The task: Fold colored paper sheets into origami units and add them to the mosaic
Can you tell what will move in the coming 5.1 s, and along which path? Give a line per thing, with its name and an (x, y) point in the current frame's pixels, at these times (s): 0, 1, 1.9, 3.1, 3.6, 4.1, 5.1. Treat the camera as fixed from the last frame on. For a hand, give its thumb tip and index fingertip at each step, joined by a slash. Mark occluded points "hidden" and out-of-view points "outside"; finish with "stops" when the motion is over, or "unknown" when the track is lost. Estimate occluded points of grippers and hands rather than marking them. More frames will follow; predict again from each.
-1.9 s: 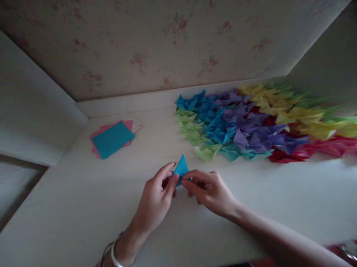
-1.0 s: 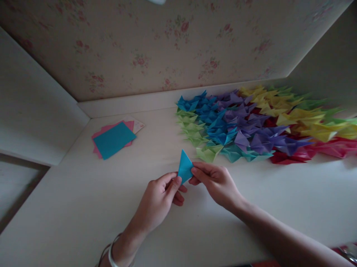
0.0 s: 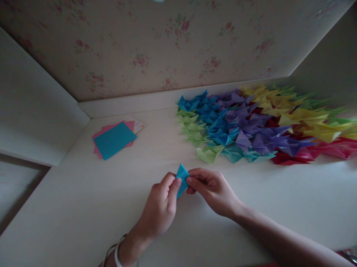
folded blue origami piece: (182, 179) (187, 191) (185, 190) (182, 192) (179, 193) (178, 196) (188, 184)
left hand: (181, 180)/(180, 193) (184, 180)/(193, 196) (182, 185)/(188, 180) (179, 175)/(178, 170) (178, 176)/(178, 175) (175, 175)/(175, 171) (183, 191)/(189, 180)
right hand: (186, 180)/(182, 182) (190, 183)/(186, 186) (189, 181)/(183, 181) (193, 188)/(179, 185) (192, 195)/(177, 188) (188, 198)/(179, 190) (198, 188)/(193, 182)

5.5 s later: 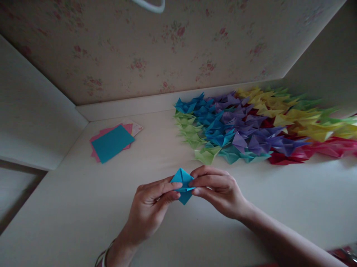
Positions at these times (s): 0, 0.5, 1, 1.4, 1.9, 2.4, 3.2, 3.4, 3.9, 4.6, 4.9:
folded blue origami piece: (184, 186) (186, 185) (187, 182) (180, 180) (180, 180) (178, 173) (180, 176) (182, 176) (185, 178) (183, 186) (186, 192)
left hand: (179, 192)/(185, 182) (180, 187)/(187, 178) (179, 185)/(180, 168) (177, 184)/(178, 169) (177, 180)/(183, 177) (173, 179)/(167, 177) (170, 177)/(170, 179) (173, 178)/(172, 178) (178, 182)/(181, 170) (178, 179)/(181, 180) (181, 181)/(184, 183)
right hand: (192, 192)/(188, 191) (192, 181)/(192, 188) (190, 179)/(193, 177) (186, 185)/(187, 180) (190, 177)/(187, 181) (189, 177)/(191, 176) (190, 176)/(193, 179) (192, 173)/(193, 178) (189, 174)/(193, 177) (186, 179)/(182, 183) (184, 180)/(182, 180)

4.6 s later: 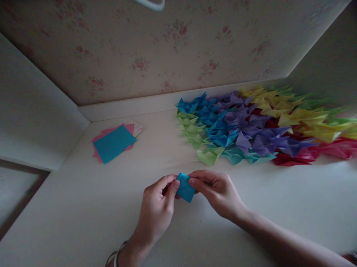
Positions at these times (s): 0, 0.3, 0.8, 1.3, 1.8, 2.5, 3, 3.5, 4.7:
folded blue origami piece: (186, 188) (189, 194) (191, 200) (191, 193) (189, 192) (186, 180) (186, 184) (189, 193) (187, 186)
left hand: (180, 180)/(184, 181) (184, 182)/(187, 185) (186, 186)/(188, 194) (187, 185)/(192, 190) (181, 184)/(183, 171) (180, 182)/(181, 188) (181, 182)/(187, 193) (182, 190)/(185, 185) (181, 184)/(182, 175)
right hand: (189, 180)/(185, 184) (187, 181)/(185, 181) (186, 182)/(186, 184) (187, 177)/(186, 175) (188, 182)/(183, 173) (197, 168)/(191, 194) (191, 182)/(192, 196) (198, 188)/(191, 185) (191, 183)/(187, 175)

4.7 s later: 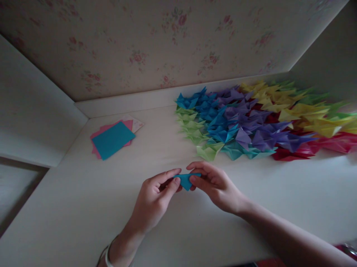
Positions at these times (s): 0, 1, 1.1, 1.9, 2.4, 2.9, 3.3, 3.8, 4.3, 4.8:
folded blue origami piece: (186, 181) (184, 187) (185, 188) (181, 172) (181, 179) (187, 184) (189, 191) (187, 180) (189, 186) (189, 186)
left hand: (181, 179)/(182, 171) (183, 182)/(185, 193) (183, 182)/(185, 193) (178, 175)/(179, 165) (176, 177)/(179, 179) (183, 183)/(188, 187) (187, 187)/(188, 202) (184, 181)/(187, 184) (185, 181)/(191, 183) (185, 181)/(188, 192)
right hand: (191, 178)/(186, 170) (186, 183)/(184, 188) (187, 180)/(187, 191) (189, 176)/(182, 169) (185, 182)/(182, 183) (183, 186)/(185, 203) (181, 196)/(184, 211) (187, 181)/(187, 201) (187, 177)/(192, 200) (189, 176)/(190, 189)

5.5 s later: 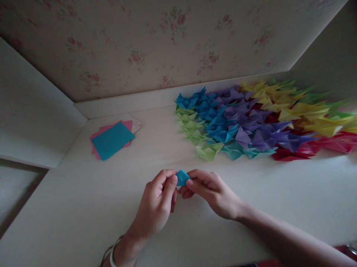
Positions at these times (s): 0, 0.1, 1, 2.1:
right hand: (185, 181)/(182, 189) (185, 181)/(181, 191) (187, 179)/(181, 177) (188, 174)/(185, 173)

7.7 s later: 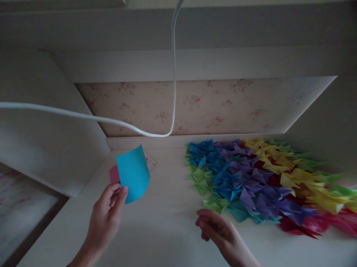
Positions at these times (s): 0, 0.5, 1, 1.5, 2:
blue square paper sheet: (133, 174) (184, 231) (192, 251) (192, 260) (189, 237)
left hand: (127, 189)/(126, 191) (157, 221)/(157, 220) (157, 228)/(157, 212) (172, 244)/(172, 236) (172, 241)/(174, 248)
right hand: (201, 221)/(195, 217) (206, 234)/(197, 210) (203, 242)/(195, 226) (204, 247)/(196, 232) (208, 232)/(207, 239)

